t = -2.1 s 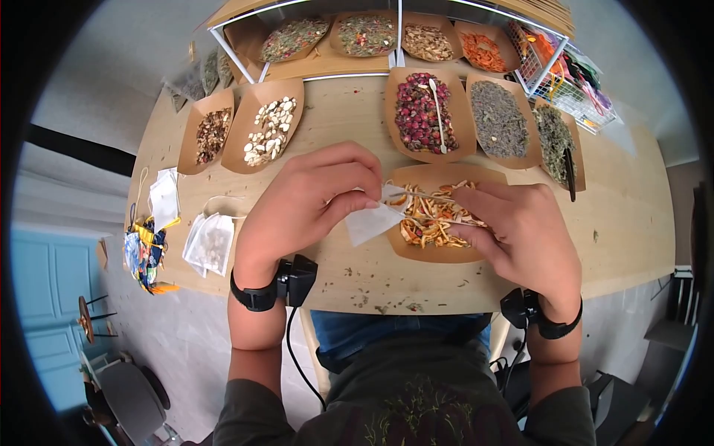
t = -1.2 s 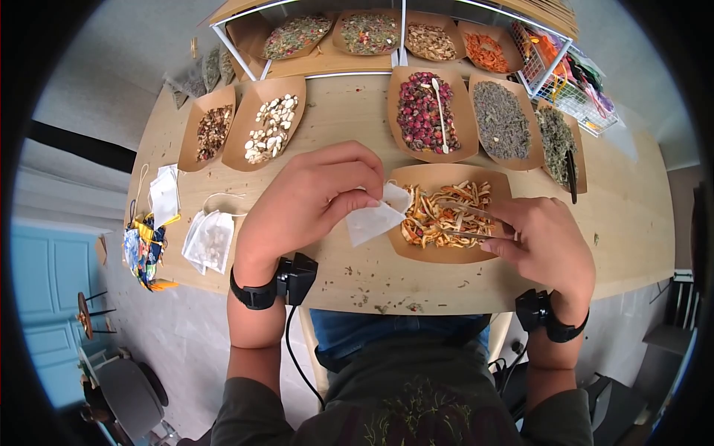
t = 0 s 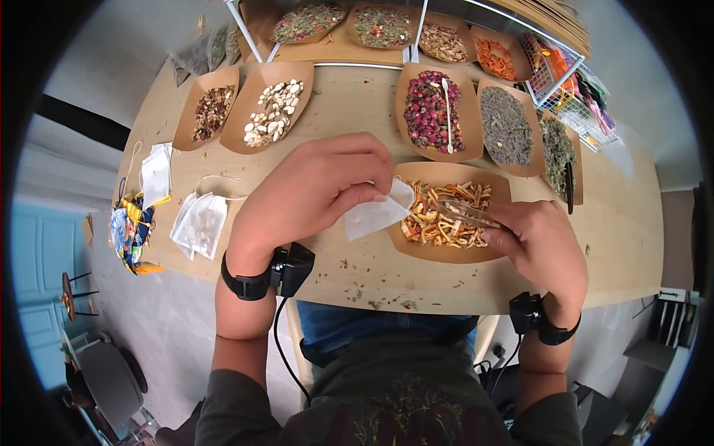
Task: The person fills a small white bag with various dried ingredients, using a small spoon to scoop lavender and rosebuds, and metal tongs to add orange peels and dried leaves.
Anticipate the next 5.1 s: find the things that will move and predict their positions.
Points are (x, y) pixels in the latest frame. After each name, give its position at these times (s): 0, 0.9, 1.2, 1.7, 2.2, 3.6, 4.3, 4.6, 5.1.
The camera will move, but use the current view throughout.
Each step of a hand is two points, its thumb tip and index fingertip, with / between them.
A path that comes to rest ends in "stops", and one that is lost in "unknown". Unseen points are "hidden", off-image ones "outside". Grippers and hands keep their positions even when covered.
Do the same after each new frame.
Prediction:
metal tongs: (475, 217) (445, 199) (451, 197) (446, 202) (516, 224) (487, 193) (486, 198) (485, 204) (481, 211)
left hand: (379, 196)/(376, 187) (383, 208)/(390, 201) (385, 206)/(388, 198) (382, 200)/(384, 192) (372, 189)/(372, 182) (378, 199)/(377, 190) (380, 200)/(380, 193) (379, 196)/(377, 189) (369, 187)/(371, 182)
right hand: (489, 236)/(493, 227) (467, 214)/(471, 198) (473, 207)/(478, 191) (465, 214)/(469, 190) (523, 244)/(523, 220) (495, 215)/(494, 199) (494, 218)/(492, 187) (501, 228)/(498, 197) (497, 234)/(496, 210)

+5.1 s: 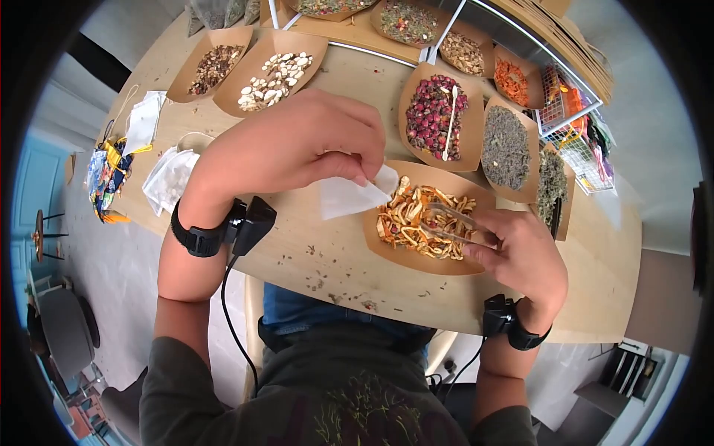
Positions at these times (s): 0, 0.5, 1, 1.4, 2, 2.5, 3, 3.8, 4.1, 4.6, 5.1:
metal tongs: (464, 225) (450, 221) (470, 232) (465, 236) (457, 238) (473, 234) (420, 206) (462, 230) (445, 209) (430, 204) (427, 201)
left hand: (355, 174)/(359, 170) (355, 176)/(355, 170) (353, 179)/(353, 172) (351, 177)/(356, 170) (357, 179)/(366, 171) (356, 178)/(366, 173) (356, 177)/(368, 174) (347, 176)/(362, 175) (348, 176)/(366, 176) (343, 178)/(367, 181) (343, 185)/(368, 185)
right hand: (475, 251)/(479, 227) (460, 246)/(465, 220) (474, 260)/(483, 236) (467, 257)/(478, 249) (457, 260)/(474, 257) (476, 255)/(489, 248) (431, 227)/(445, 213) (472, 256)/(479, 238) (464, 238)/(474, 218) (458, 227)/(464, 217) (458, 225)/(473, 212)

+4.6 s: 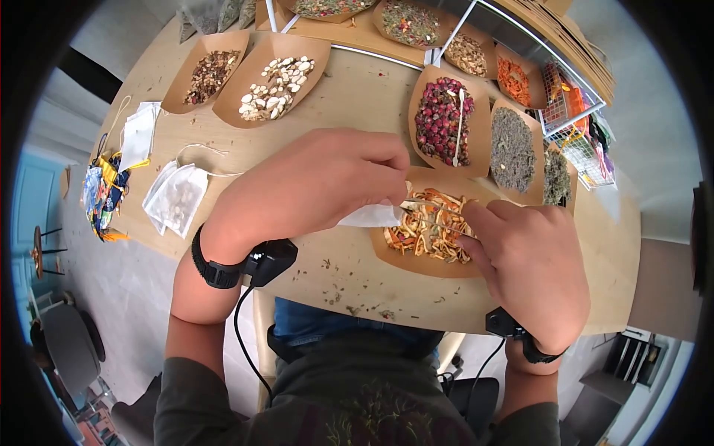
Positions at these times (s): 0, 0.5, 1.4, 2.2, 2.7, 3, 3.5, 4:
metal tongs: (448, 217) (446, 214) (446, 226) (468, 233) (480, 229) (480, 228) (467, 221) (471, 230)
left hand: (361, 194)/(387, 197) (361, 201)/(389, 201) (376, 192)/(383, 184) (378, 192)/(386, 187) (376, 190)/(379, 186) stops
right hand: (477, 240)/(483, 230) (477, 238)/(492, 225) (451, 248)/(461, 227) (475, 256)/(483, 235) (488, 256)/(494, 233) (491, 248)/(487, 219) (479, 238)/(476, 216) (482, 248)/(482, 226)

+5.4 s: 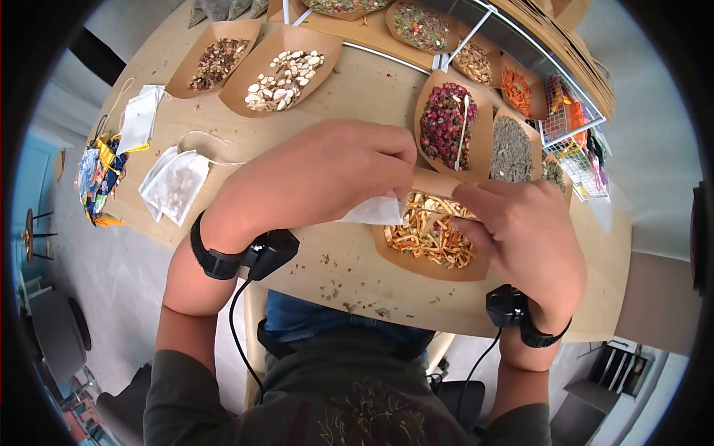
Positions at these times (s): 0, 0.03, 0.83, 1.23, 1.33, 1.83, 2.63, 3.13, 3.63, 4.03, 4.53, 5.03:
metal tongs: (447, 205) (443, 208) (477, 213) (457, 209) (464, 217) (471, 227) (476, 231) (476, 238) (478, 224) (451, 209) (481, 224) (467, 235)
left hand: (372, 186)/(390, 186) (375, 187)/(391, 186) (384, 189)/(390, 182) (387, 190)/(392, 184) (386, 189)/(391, 182) (386, 189)/(393, 183) (389, 186)/(394, 180) (392, 191)/(397, 185) (390, 195)/(396, 190) stops
right hand: (464, 225)/(477, 215) (462, 226)/(475, 216) (479, 238)/(482, 204) (467, 226)/(469, 199) (475, 237)/(474, 208) (487, 248)/(486, 225) (485, 250)/(483, 224) (487, 254)/(492, 238) (503, 248)/(506, 234) (475, 224)/(478, 210) (491, 246)/(496, 222) (485, 257)/(489, 246)

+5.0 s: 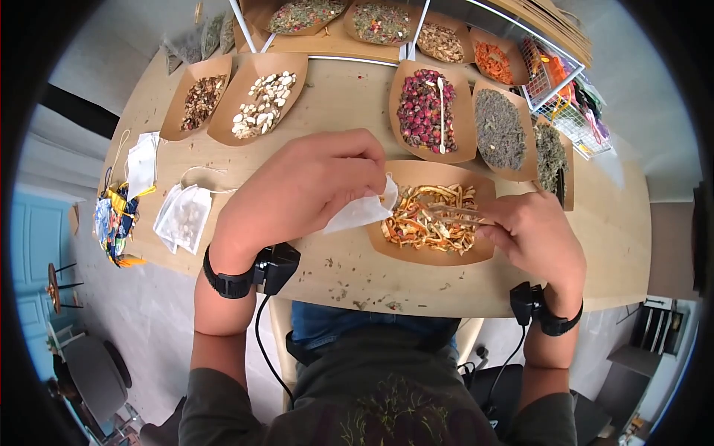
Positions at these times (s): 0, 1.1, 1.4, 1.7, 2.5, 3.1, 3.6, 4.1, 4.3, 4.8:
small white drawstring bag: (363, 211) (375, 209) (375, 208) (376, 209) (375, 199) (399, 189) (382, 161) (361, 151) (367, 169) (380, 164)
metal tongs: (463, 215) (459, 231) (458, 227) (462, 207) (477, 208) (451, 215) (445, 218) (436, 223) stops
left hand: (369, 191)/(373, 186) (364, 196)/(375, 192) (362, 196)/(374, 191) (363, 197)/(376, 193) (356, 185)/(364, 186) (365, 180)/(368, 175) (365, 158)/(370, 148) (373, 153)/(366, 104) (365, 166)/(367, 138) (357, 148)/(352, 138)
right hand: (485, 234)/(487, 222) (476, 252)/(478, 229) (482, 243)/(485, 234) (485, 225)/(491, 211) (489, 231)/(489, 201) (464, 241)/(475, 218) (382, 188)/(396, 147) (397, 165)/(409, 145) (404, 178)/(416, 156) (409, 168)/(419, 146)

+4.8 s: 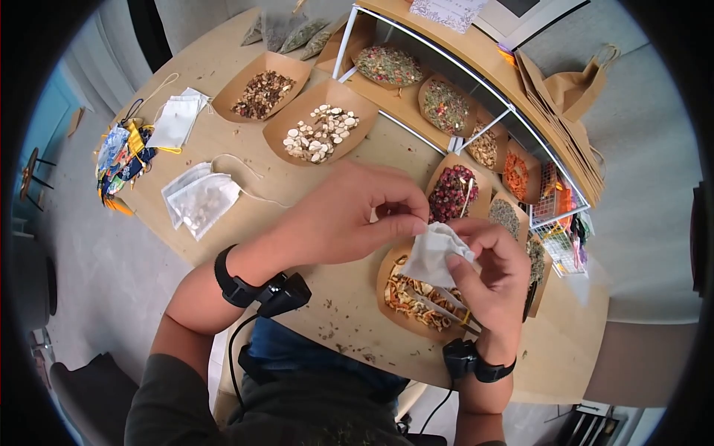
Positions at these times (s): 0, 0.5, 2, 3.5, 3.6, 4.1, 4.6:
small white drawstring bag: (436, 255) (421, 280) (228, 200) (213, 204) stops
metal tongs: (444, 307) (444, 307) (441, 298) (501, 273) (501, 273) (496, 274) (447, 219)
paper tray of dried orange peels: (424, 293) (424, 293) (424, 293) (383, 200) (391, 189) (404, 169) (398, 166)
left hand: (417, 231)/(415, 221) (411, 221)/(403, 216) (238, 221)/(233, 171) (319, 231)/(328, 193) (329, 223)/(336, 187) (353, 208)/(353, 164) (318, 236)/(334, 184)
right hand: (443, 259)/(459, 248) (436, 254)/(437, 249) (457, 313)/(466, 296) (501, 283)/(506, 269) (501, 282)/(506, 269) (497, 281)/(503, 267) (448, 205)/(468, 178)

